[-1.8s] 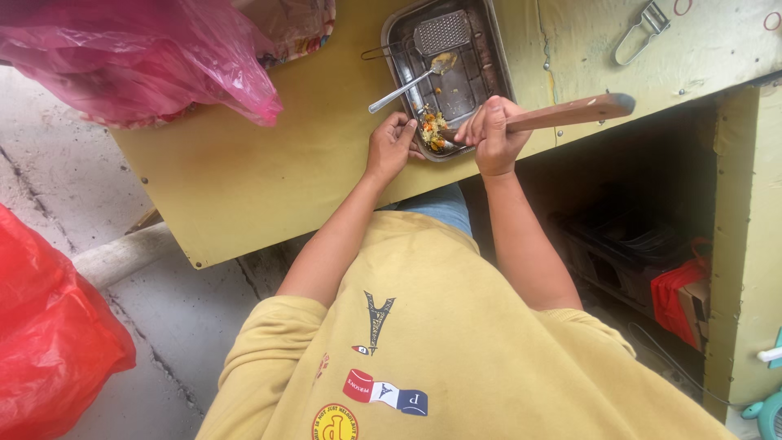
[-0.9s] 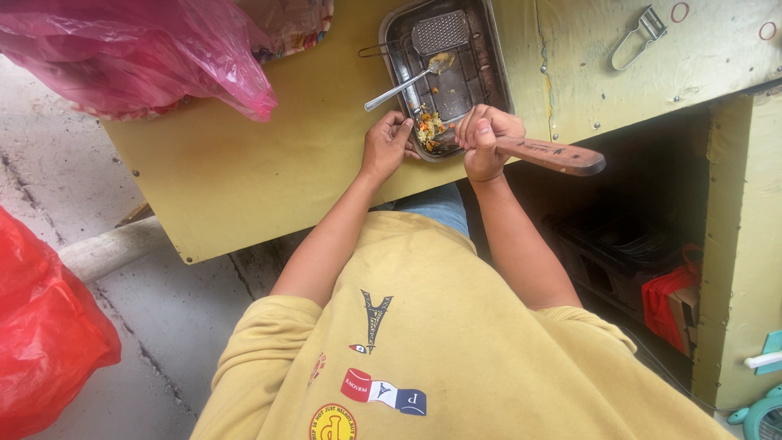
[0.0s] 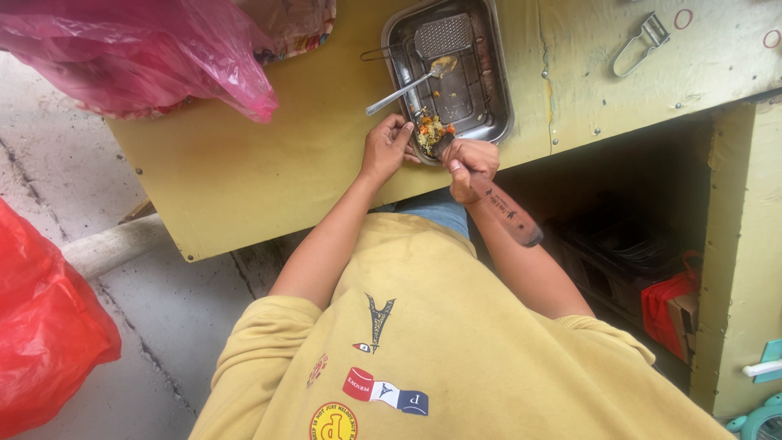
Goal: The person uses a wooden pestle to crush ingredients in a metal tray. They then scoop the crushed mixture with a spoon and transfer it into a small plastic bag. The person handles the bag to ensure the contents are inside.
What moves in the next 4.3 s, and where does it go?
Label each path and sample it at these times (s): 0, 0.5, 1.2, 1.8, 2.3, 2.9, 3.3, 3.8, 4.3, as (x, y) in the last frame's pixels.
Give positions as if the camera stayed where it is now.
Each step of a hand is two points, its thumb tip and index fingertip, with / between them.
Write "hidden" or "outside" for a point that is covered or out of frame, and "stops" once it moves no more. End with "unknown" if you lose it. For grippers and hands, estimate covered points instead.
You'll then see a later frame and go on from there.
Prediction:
long wooden spatula used as a pestle: (483, 187) (505, 182) (528, 148) (525, 146) (515, 139) (496, 128) (554, 120) (536, 130) (511, 128)
right hand: (451, 160)/(457, 171) (481, 144)/(469, 165) (519, 121)/(485, 139) (517, 117)/(481, 137) (501, 110)/(473, 132) (484, 104)/(463, 125) (559, 93)/(520, 121) (527, 100)/(493, 129) (494, 97)/(470, 125)

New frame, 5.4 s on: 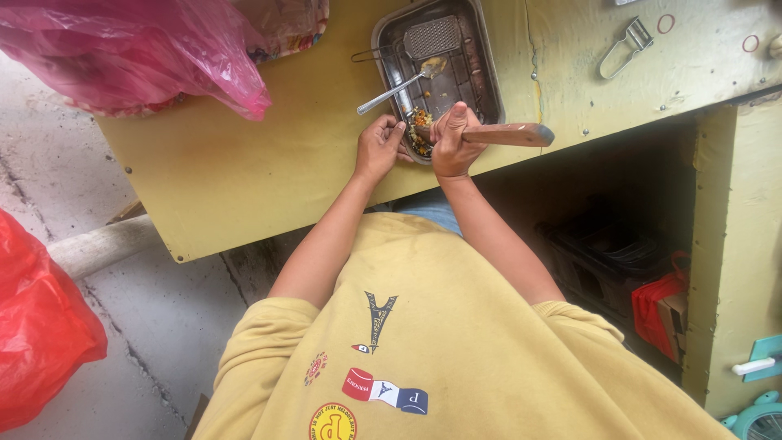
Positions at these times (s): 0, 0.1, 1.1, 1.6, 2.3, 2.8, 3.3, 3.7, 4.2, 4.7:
long wooden spatula used as a pestle: (481, 133) (469, 143) (568, 132) (529, 87) (469, 75) (497, 83) (471, 77) (469, 79) (484, 86) (535, 120)
right hand: (463, 104)/(447, 130) (445, 117)/(434, 135) (569, 98)/(532, 116) (511, 50)/(483, 79) (437, 50)/(437, 83) (461, 58)/(455, 90) (435, 60)/(438, 94) (435, 76)/(445, 106) (453, 83)/(457, 105) (528, 94)/(499, 114)

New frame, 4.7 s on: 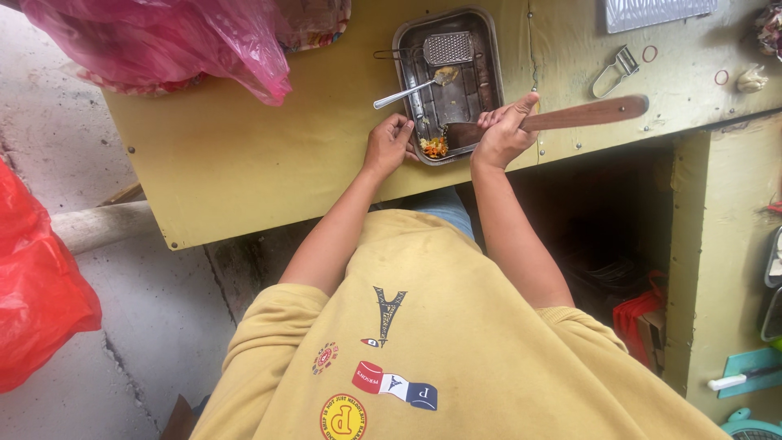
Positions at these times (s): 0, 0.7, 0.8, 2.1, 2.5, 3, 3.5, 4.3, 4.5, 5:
long wooden spatula used as a pestle: (542, 121) (542, 142) (540, 145) (521, 149) (523, 141) (503, 143) (493, 139) (497, 127) (516, 124) (496, 134)
right hand: (538, 96)/(508, 115) (536, 116)/(503, 135) (537, 118)/(502, 138) (512, 118)/(484, 136) (511, 111)/(485, 133) (473, 114)/(472, 144) (463, 114)/(461, 143) (465, 106)/(466, 134) (485, 100)/(481, 126) (466, 112)/(467, 140)

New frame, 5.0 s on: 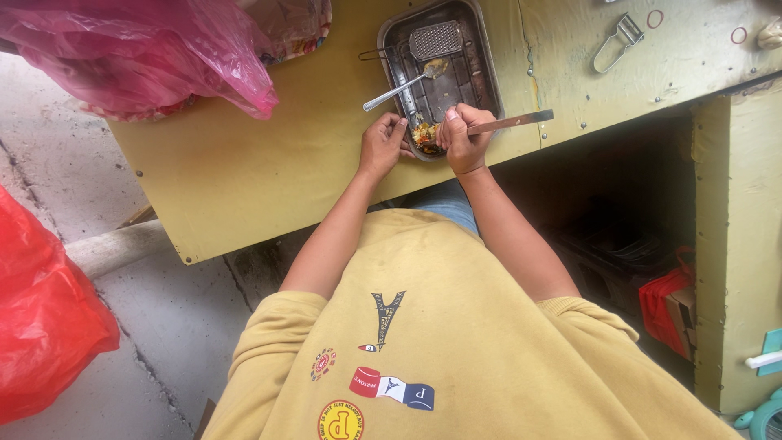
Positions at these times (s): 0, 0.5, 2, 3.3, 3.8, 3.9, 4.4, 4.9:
long wooden spatula used as a pestle: (485, 127) (445, 130) (480, 126) (501, 119) (483, 119) (493, 116) (515, 103) (480, 124)
right hand: (451, 107)/(456, 135) (428, 110)/(434, 130) (448, 106)/(452, 134) (487, 89)/(468, 105) (467, 92)/(455, 113) (472, 89)/(459, 109) (495, 75)/(479, 92) (462, 96)/(454, 118)

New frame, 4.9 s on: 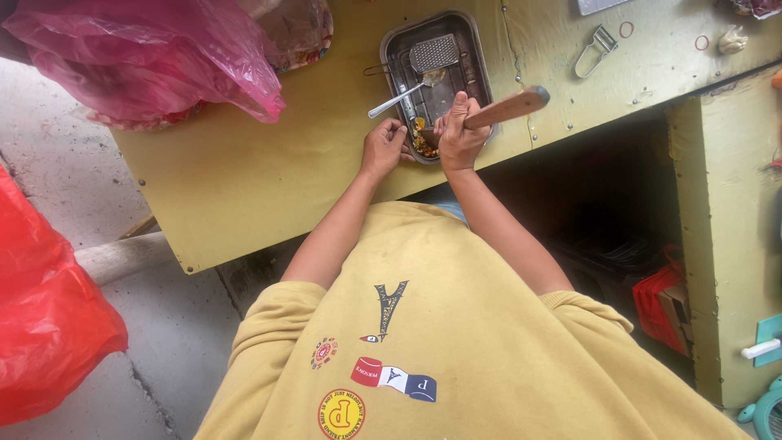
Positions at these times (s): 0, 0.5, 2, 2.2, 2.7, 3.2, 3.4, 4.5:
long wooden spatula used as a pestle: (480, 119) (479, 98) (480, 117) (474, 118) (454, 155) (506, 142) (498, 142) (468, 137)
right hand: (462, 92)/(455, 115) (448, 78)/(453, 105) (443, 106)/(458, 128) (439, 108)/(454, 130) (427, 135)/(440, 150) (474, 124)/(477, 145) (464, 126)/(469, 147) (437, 127)/(450, 147)

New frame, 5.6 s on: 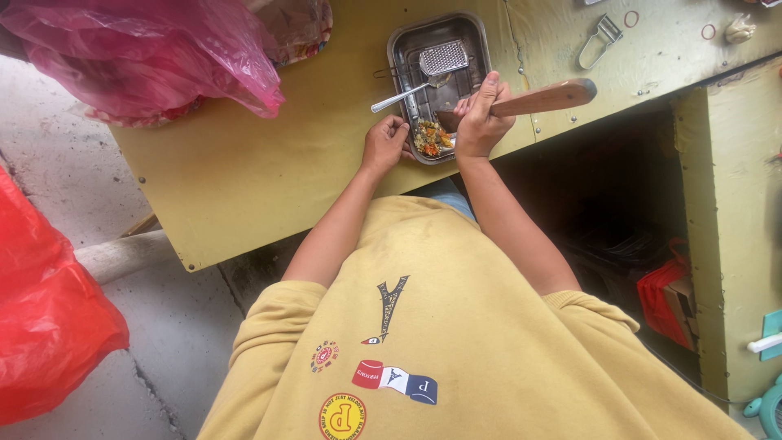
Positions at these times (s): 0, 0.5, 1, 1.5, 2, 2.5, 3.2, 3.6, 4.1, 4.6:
long wooden spatula used as a pestle: (511, 106) (507, 105) (502, 111) (482, 118) (480, 126) (504, 115) (473, 122) (471, 145) (464, 170) (476, 125)
right hand: (492, 76)/(480, 99) (493, 83)/(482, 107) (490, 79)/(475, 100) (451, 91)/(451, 120) (446, 105)/(452, 135) (471, 90)/(473, 119) (460, 101)/(455, 122) (448, 114)/(442, 141) (440, 137)/(441, 153) (471, 98)/(471, 121)

